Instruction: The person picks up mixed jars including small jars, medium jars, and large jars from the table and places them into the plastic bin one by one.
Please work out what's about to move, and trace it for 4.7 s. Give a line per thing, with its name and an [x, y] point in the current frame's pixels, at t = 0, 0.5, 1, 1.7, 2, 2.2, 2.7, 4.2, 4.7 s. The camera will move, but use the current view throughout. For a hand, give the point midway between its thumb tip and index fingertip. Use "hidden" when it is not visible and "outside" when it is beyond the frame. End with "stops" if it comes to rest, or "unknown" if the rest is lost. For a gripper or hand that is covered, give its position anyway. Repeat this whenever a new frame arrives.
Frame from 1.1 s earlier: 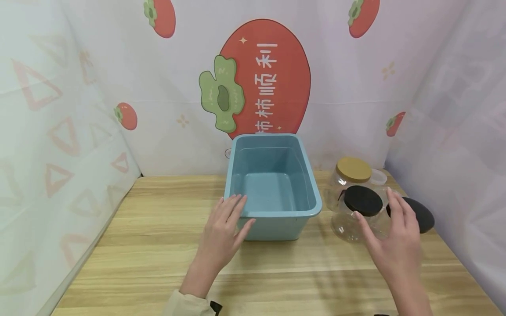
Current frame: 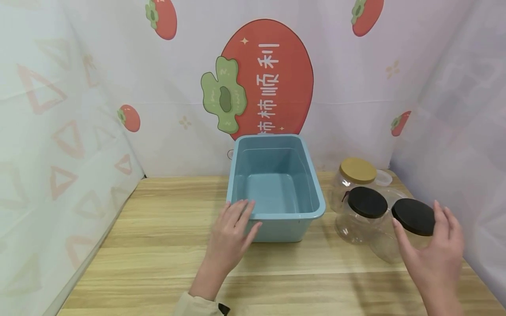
tall clear jar with black lid: [402, 237] [402, 237] [402, 237] [401, 233] [403, 234] [402, 234] [402, 235] [409, 234] [412, 233]
right hand: [419, 213] [426, 215] [423, 220] [417, 221] [416, 223] [416, 224] [416, 223] [425, 219] [428, 217]

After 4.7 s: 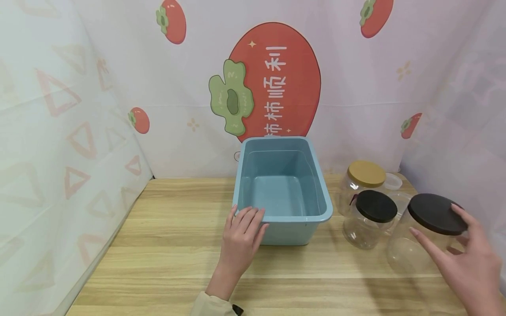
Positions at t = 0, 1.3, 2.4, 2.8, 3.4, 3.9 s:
tall clear jar with black lid: [422, 238] [425, 228] [425, 212] [426, 204] [420, 194] [411, 184]
right hand: [440, 222] [443, 209] [438, 192] [437, 185] [431, 177] [423, 167]

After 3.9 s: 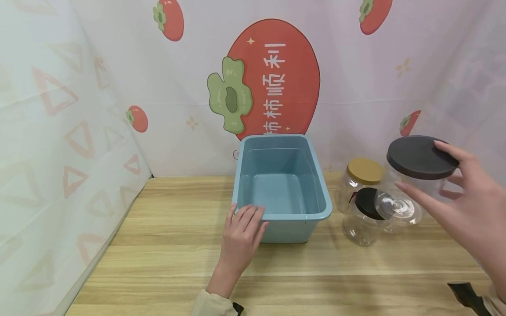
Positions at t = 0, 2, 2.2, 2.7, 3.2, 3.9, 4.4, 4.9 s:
tall clear jar with black lid: [411, 182] [357, 151] [353, 150] [344, 147] [335, 141] [317, 145] [305, 147] [297, 150]
right hand: [423, 165] [361, 134] [357, 132] [348, 127] [335, 121] [313, 124] [300, 128] [289, 134]

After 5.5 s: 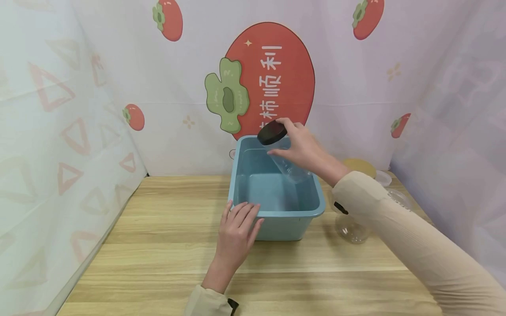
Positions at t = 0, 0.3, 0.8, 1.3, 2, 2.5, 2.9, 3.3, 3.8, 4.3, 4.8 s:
tall clear jar with black lid: [285, 153] [284, 153] [281, 157] [270, 171] [272, 180] stops
right hand: [274, 138] [271, 139] [267, 143] [267, 143] [283, 143] [300, 151] [307, 159] [312, 165] [318, 168] [324, 176] [328, 181]

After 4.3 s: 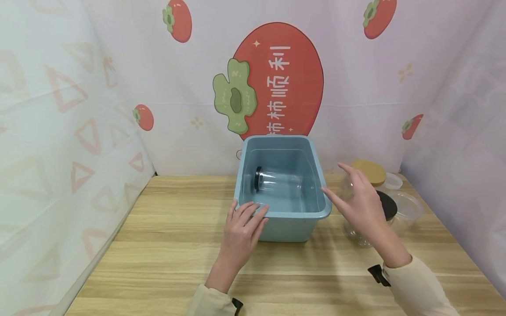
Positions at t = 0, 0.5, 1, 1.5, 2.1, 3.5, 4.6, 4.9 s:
right hand: [332, 177] [336, 183] [340, 188] [348, 193] [356, 192] [365, 193] [361, 203] [362, 203]

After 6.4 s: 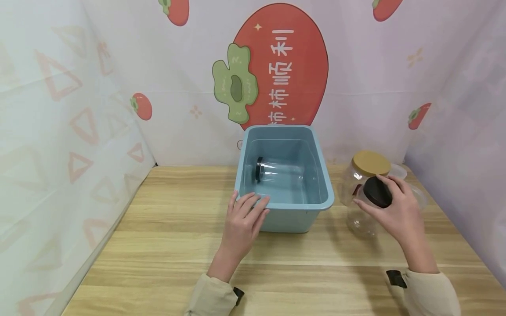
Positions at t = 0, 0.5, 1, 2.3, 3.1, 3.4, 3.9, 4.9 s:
shorter clear jar with black lid: [369, 207] [370, 204] [370, 200] [373, 187] [375, 179] [374, 175] [373, 167] [367, 153]
right hand: [371, 191] [370, 187] [370, 184] [371, 170] [371, 163] [371, 161] [368, 154] [357, 137]

